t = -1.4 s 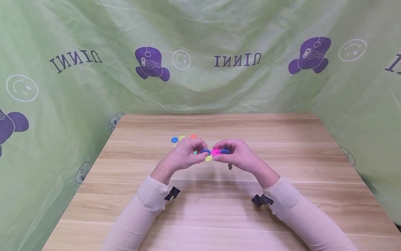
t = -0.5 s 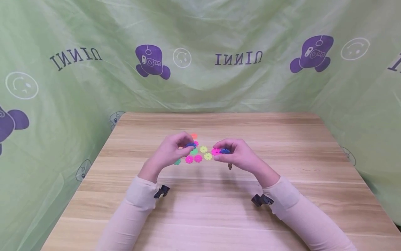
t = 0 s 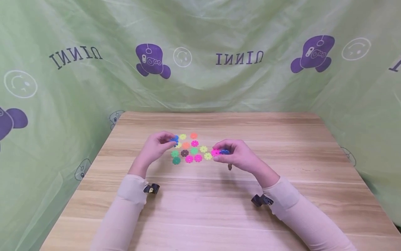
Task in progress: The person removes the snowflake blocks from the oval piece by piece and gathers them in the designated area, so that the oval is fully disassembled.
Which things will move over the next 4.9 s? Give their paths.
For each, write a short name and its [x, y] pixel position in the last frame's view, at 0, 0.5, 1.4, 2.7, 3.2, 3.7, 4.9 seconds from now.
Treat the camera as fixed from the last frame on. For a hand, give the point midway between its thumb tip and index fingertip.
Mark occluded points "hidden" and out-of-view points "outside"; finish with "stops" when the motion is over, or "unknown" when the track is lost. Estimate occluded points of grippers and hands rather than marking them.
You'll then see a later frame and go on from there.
blue snowflake block: [174, 141] [167, 148] [166, 155] hidden hidden [165, 155] [165, 155]
left hand: [175, 142] [167, 148] [168, 153] [183, 146] [198, 149] [210, 156] [210, 155]

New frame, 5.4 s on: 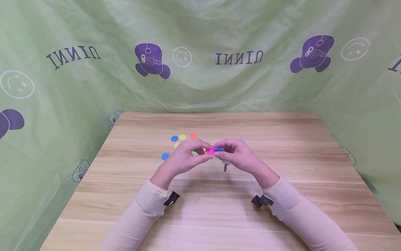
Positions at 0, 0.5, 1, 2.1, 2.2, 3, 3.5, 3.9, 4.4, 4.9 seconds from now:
pink snowflake block: [211, 151] [210, 152] [210, 152] [210, 152] [210, 152] [208, 152] [202, 151] [197, 154] [190, 158] [187, 162]
left hand: [214, 155] [214, 156] [214, 156] [213, 156] [212, 156] [212, 155] [206, 155] [201, 157] [194, 161] [189, 164]

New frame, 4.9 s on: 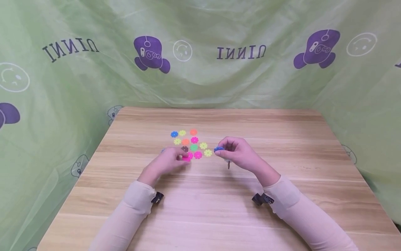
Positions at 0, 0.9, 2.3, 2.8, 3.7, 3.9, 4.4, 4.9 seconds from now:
joined white and brown snowflake blocks: [228, 163] [227, 164] [229, 165] [228, 166] [226, 156] [227, 153] stops
left hand: [188, 161] [184, 167] [207, 155] [215, 156] [210, 151] [208, 151] [209, 152] [214, 155]

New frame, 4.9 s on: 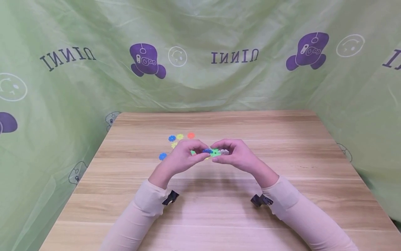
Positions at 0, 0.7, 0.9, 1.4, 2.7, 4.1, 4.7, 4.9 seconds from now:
blue snowflake block: [207, 151] [208, 152] [208, 152] [207, 152] [207, 152] [200, 160] [198, 165] [197, 168]
left hand: [210, 156] [210, 156] [209, 157] [209, 157] [208, 155] [202, 162] [200, 168] [200, 167]

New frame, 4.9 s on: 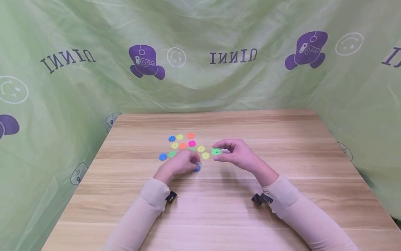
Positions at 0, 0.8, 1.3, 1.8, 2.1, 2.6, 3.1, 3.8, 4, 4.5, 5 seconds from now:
left hand: [199, 167] [206, 157] [212, 157] [214, 158] [213, 157] [211, 156] [209, 155] [211, 154] [214, 155] stops

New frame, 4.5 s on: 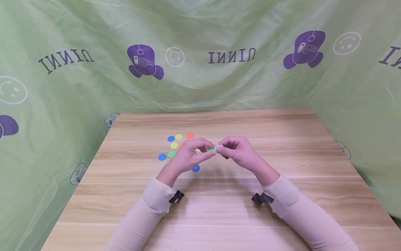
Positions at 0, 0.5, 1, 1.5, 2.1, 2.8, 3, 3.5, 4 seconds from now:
green snowflake block: [211, 150] [213, 150] [213, 149] [213, 149] [209, 148] [211, 158] [210, 160] [210, 164] [209, 165]
left hand: [215, 153] [214, 152] [215, 152] [214, 151] [213, 149] [214, 159] [213, 161] [212, 163] [211, 156]

